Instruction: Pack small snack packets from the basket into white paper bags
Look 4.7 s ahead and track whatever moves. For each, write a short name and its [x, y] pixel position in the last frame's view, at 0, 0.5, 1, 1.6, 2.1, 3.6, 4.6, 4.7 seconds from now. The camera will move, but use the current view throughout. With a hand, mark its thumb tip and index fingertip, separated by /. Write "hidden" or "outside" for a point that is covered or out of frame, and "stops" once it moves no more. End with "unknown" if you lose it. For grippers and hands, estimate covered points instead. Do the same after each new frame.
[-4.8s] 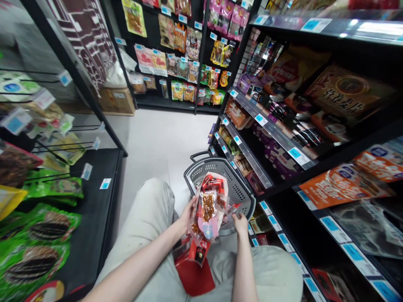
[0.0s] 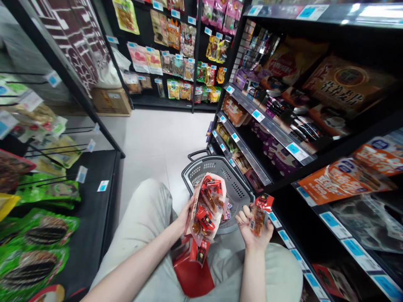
red-topped clear snack packet: [261, 214] [244, 206] [241, 206] [243, 212] hidden hidden hidden hidden
right hand: [271, 219]/[254, 207] [246, 207]/[241, 203] [240, 210]/[236, 208] [241, 210]/[239, 211] [227, 209]/[228, 206] [239, 211]/[243, 203] [237, 209]/[238, 206] [237, 209]/[238, 206]

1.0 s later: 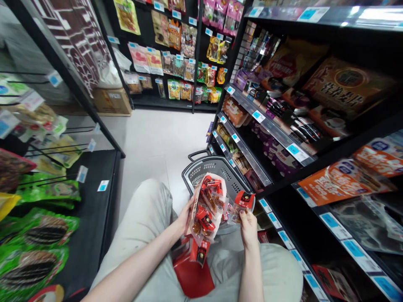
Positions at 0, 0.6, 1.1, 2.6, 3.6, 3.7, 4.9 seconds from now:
red-topped clear snack packet: hidden hidden hidden [245, 202] [243, 204] [243, 204] [238, 206]
right hand: [240, 211]/[236, 208] [241, 210]/[239, 212] [228, 209]/[228, 206] [240, 212]/[243, 203] [237, 209]/[238, 206] [237, 210]/[238, 206] [241, 209]/[237, 205]

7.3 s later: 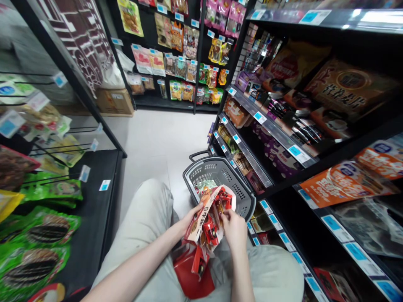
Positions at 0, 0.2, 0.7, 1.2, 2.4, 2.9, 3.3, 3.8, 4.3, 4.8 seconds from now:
red and pink clear snack packet: [224, 204] [230, 206] [250, 206] [243, 209] [241, 211] [251, 215] [245, 210] [245, 215] hidden hidden
right hand: [225, 213]/[224, 214] [237, 209]/[235, 211] [249, 209]/[251, 201] [241, 210]/[241, 207] [240, 213]/[241, 207] [247, 217]/[246, 208] [243, 209]/[240, 204] [244, 210]/[241, 209] unknown

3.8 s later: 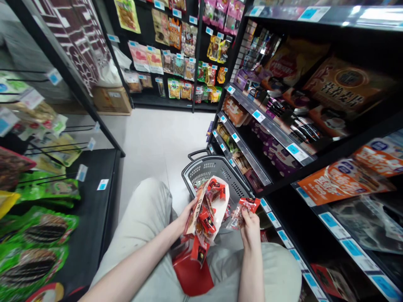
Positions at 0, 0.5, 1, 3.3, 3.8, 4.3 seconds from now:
red-topped clear snack packet: hidden hidden hidden [245, 206] [243, 208] [254, 214]

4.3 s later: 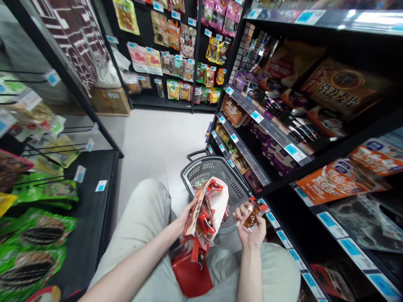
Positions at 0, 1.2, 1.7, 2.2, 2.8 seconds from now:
red-topped clear snack packet: [253, 214] [243, 209] [242, 207] hidden hidden
right hand: [257, 213]/[249, 206] [242, 207]/[242, 204] [242, 208]/[243, 204] [236, 209]/[235, 207] [215, 212]/[215, 208]

